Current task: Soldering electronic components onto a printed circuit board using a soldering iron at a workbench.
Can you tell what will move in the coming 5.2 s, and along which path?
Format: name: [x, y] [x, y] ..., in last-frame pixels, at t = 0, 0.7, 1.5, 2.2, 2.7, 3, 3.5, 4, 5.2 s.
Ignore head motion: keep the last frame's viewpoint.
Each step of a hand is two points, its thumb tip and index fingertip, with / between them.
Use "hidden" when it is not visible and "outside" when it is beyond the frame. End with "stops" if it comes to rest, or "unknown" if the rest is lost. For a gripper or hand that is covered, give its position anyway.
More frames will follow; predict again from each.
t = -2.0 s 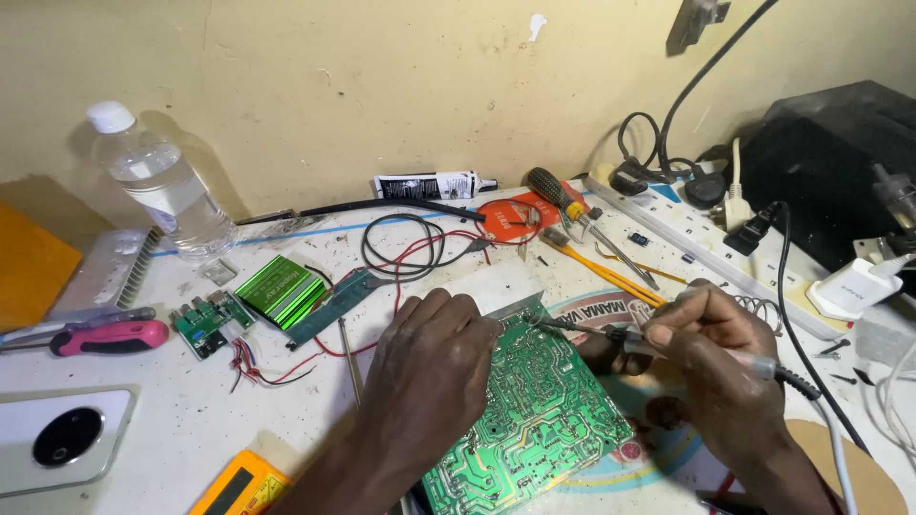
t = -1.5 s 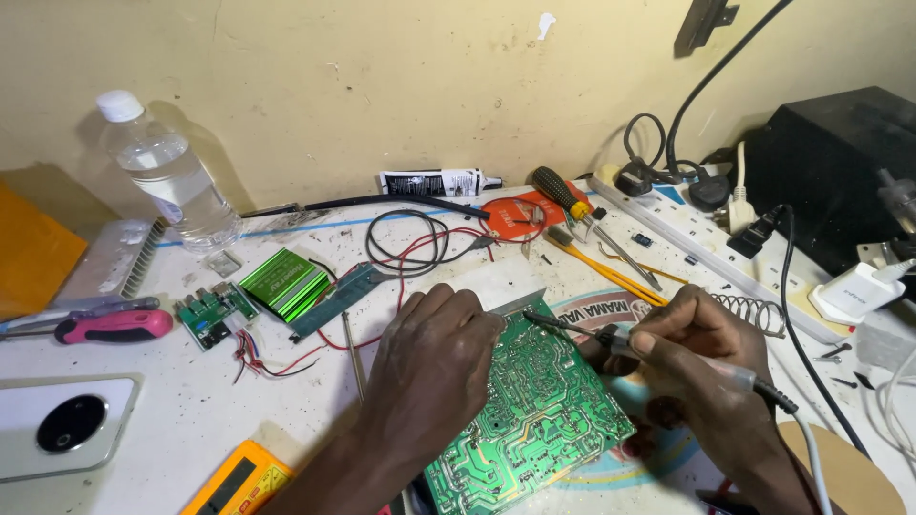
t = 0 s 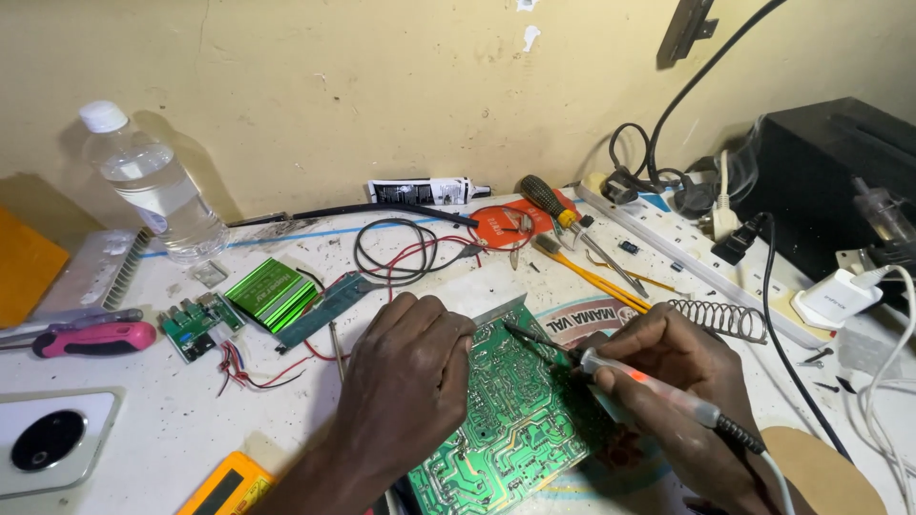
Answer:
soldering iron: [637, 382] [633, 381] [651, 354] [647, 351] [649, 353] [650, 347] [654, 349] [662, 342] [615, 346]
thin solder wire: hidden hidden hidden hidden hidden hidden [492, 298] [440, 278] hidden
left hand: [459, 339]/[472, 340] [460, 337]/[475, 338] [468, 341]/[475, 342] [484, 333]/[496, 331] [485, 336]/[496, 329] [486, 334]/[496, 332] [465, 312]/[478, 319] [423, 295]/[430, 296] [441, 348]/[419, 293]
right hand: [598, 374]/[609, 361] [595, 365]/[600, 365] [625, 339]/[633, 337] [624, 334]/[638, 340] [616, 346]/[627, 339] [621, 334]/[638, 335] [622, 337]/[632, 337] [634, 330]/[645, 331] [570, 361]/[575, 314]

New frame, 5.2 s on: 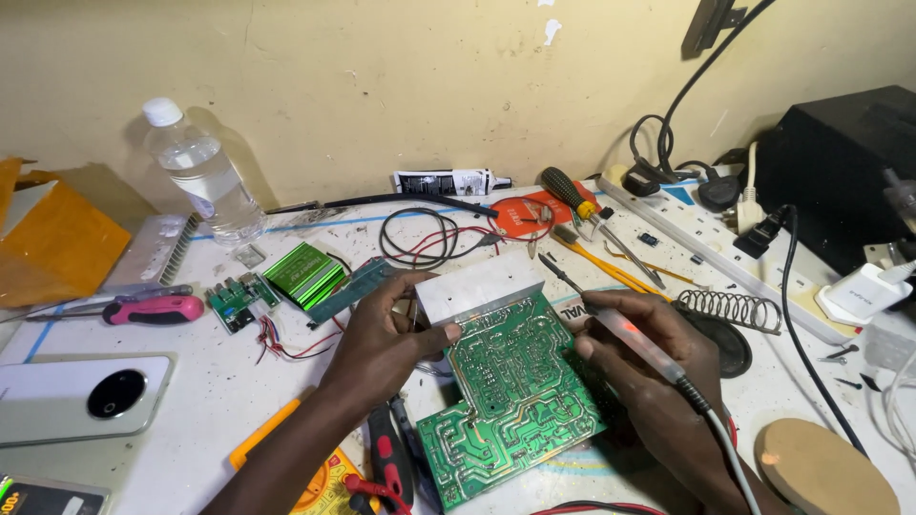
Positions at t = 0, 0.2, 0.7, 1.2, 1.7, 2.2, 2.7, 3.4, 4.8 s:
soldering iron: [624, 330] [643, 339] [628, 360] [627, 356] [620, 367] [629, 356] [631, 355] [621, 359] [646, 336]
left hand: [459, 329]/[440, 278] [458, 328]/[446, 283] [464, 327]/[449, 283] [465, 326]/[441, 275] [466, 326]/[444, 278] [466, 327]/[450, 279] [466, 325]/[452, 281] [468, 326]/[450, 280] [423, 358]/[406, 305]
right hand: [580, 343]/[587, 299] [619, 331]/[606, 310] [598, 349]/[604, 347] [591, 358]/[595, 344] [586, 376]/[586, 357] [597, 353]/[606, 348] [595, 351]/[609, 349] [585, 365]/[597, 352] [617, 340]/[623, 321]

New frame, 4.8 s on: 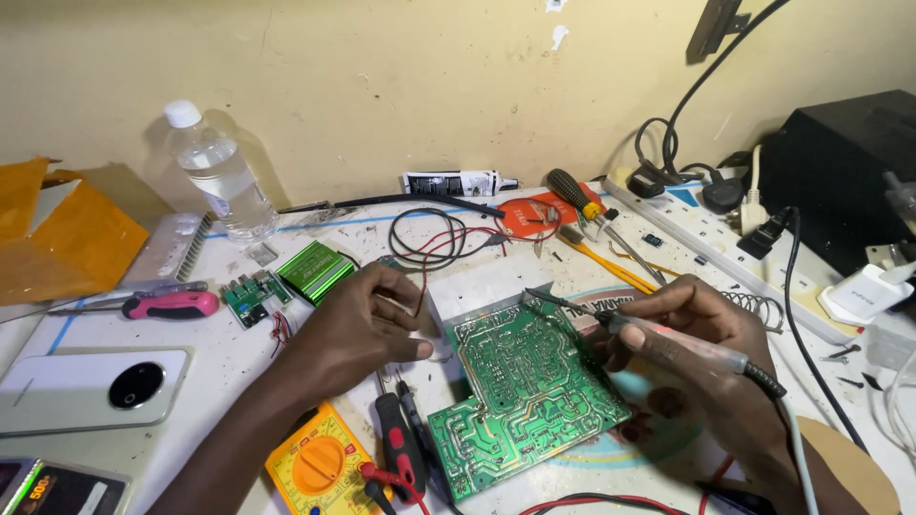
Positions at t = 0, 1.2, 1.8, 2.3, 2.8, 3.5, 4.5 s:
soldering iron: [653, 333] [648, 339] [633, 353] [639, 336] [642, 325] [642, 304] [677, 320]
thin solder wire: hidden [511, 303] [509, 304] [508, 305] [508, 305] [509, 308] [532, 300]
left hand: [435, 353]/[418, 302] [486, 322]/[496, 320] [486, 321]/[495, 327] [487, 320]/[493, 328] [479, 325]/[490, 331] [483, 326]/[493, 326] [509, 306]/[514, 311]
right hand: [624, 337]/[630, 319] [615, 327]/[627, 332] [599, 346]/[610, 342] [606, 329]/[613, 324] [612, 314]/[622, 317] [612, 296]/[622, 300] [643, 303]/[657, 313]

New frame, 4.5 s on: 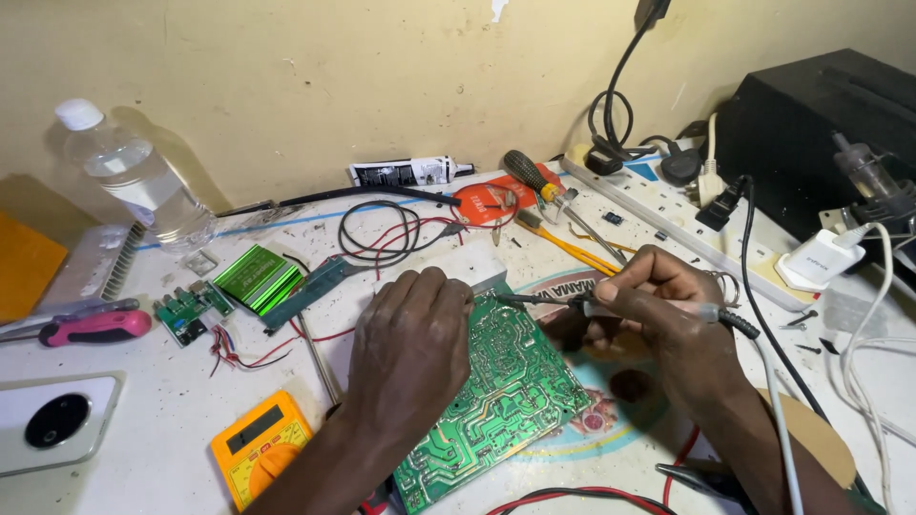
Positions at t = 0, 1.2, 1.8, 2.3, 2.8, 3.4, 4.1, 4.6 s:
soldering iron: [633, 305] [621, 306] [616, 308] [615, 310] [612, 313] [626, 307] [613, 311] [638, 298]
left hand: [459, 304]/[465, 308] [454, 306]/[459, 319] [466, 304]/[462, 319] [456, 308]/[463, 317] [458, 301]/[460, 312] [460, 317]/[462, 316] [463, 315]/[472, 303] [461, 302]/[477, 287]
right hand: [598, 289]/[613, 299] [589, 297]/[602, 306] [583, 296]/[599, 308] [580, 298]/[595, 309] [577, 310]/[590, 307] [594, 296]/[610, 300] [579, 297]/[599, 307] [601, 286]/[618, 293]

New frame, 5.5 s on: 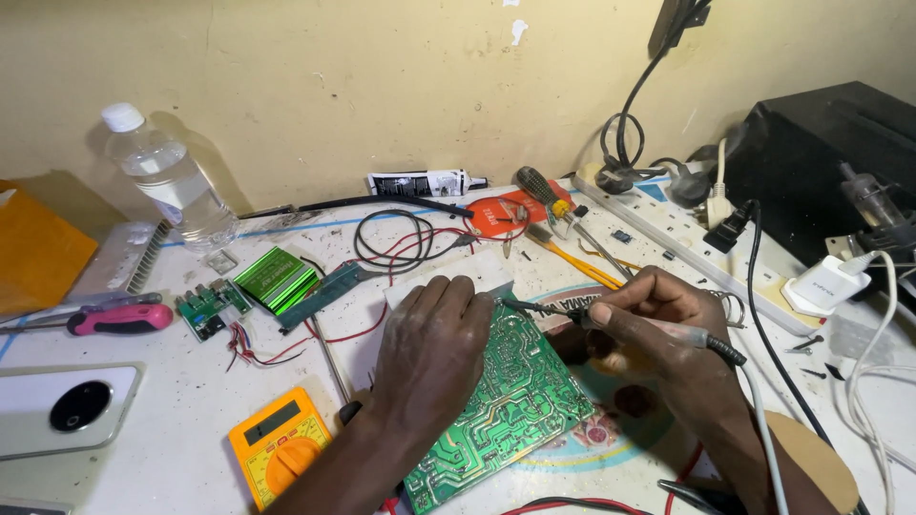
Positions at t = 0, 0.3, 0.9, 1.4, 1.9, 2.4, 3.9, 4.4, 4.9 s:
soldering iron: [627, 323] [624, 324] [622, 332] [628, 332] [728, 301] [650, 326] [549, 351] [635, 309] [690, 308]
large green circuit board with heatsink: [488, 386] [488, 387] [489, 386] [490, 387] [483, 389] [483, 389] [470, 397] [489, 338] [516, 280]
thin solder wire: hidden hidden hidden hidden [380, 359] hidden hidden hidden [448, 392]
left hand: [455, 318]/[479, 316] [456, 326]/[478, 321] [469, 317]/[486, 310] [462, 307]/[477, 292] [367, 306]/[373, 294] [392, 334]/[402, 336] [415, 334]/[384, 297] [415, 345]/[390, 272] [432, 340]/[414, 283]
right hand: [596, 312]/[608, 318] [592, 316]/[608, 321] [585, 320]/[600, 326] [587, 325]/[601, 322] [696, 293]/[705, 274] [624, 325]/[629, 310] [521, 461]/[504, 325] [578, 350]/[588, 274] [631, 273]/[623, 270]

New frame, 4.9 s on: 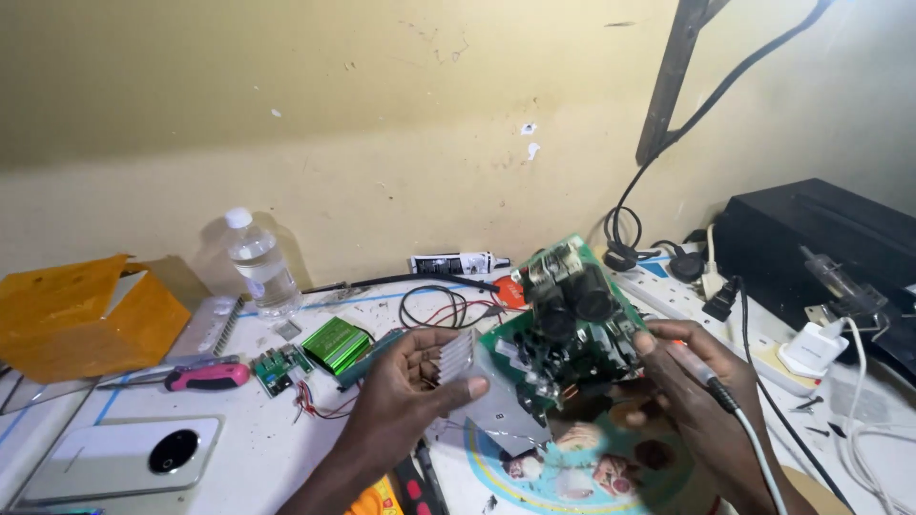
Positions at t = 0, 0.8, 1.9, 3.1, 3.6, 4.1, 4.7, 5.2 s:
soldering iron: [687, 360] [603, 420] [592, 403] [642, 379] [660, 366] [640, 377] [586, 395] [583, 408]
large green circuit board with heatsink: [547, 339] [507, 395] [517, 415] stops
thin solder wire: [494, 433] [444, 386] [517, 342] [510, 365] hidden hidden hidden hidden
left hand: [482, 387]/[462, 344] [447, 357]/[439, 332] [501, 379]/[480, 316] [498, 360]/[501, 348] [377, 339]/[375, 341] [466, 373]/[463, 338] [469, 363]/[468, 318] [470, 363]/[467, 317]
right hand: [637, 333]/[632, 332] [573, 420]/[576, 411] [556, 410]/[555, 380] [629, 368]/[597, 379] [664, 340]/[626, 333] [621, 379]/[626, 367] [554, 425]/[548, 368] [552, 425]/[540, 373]

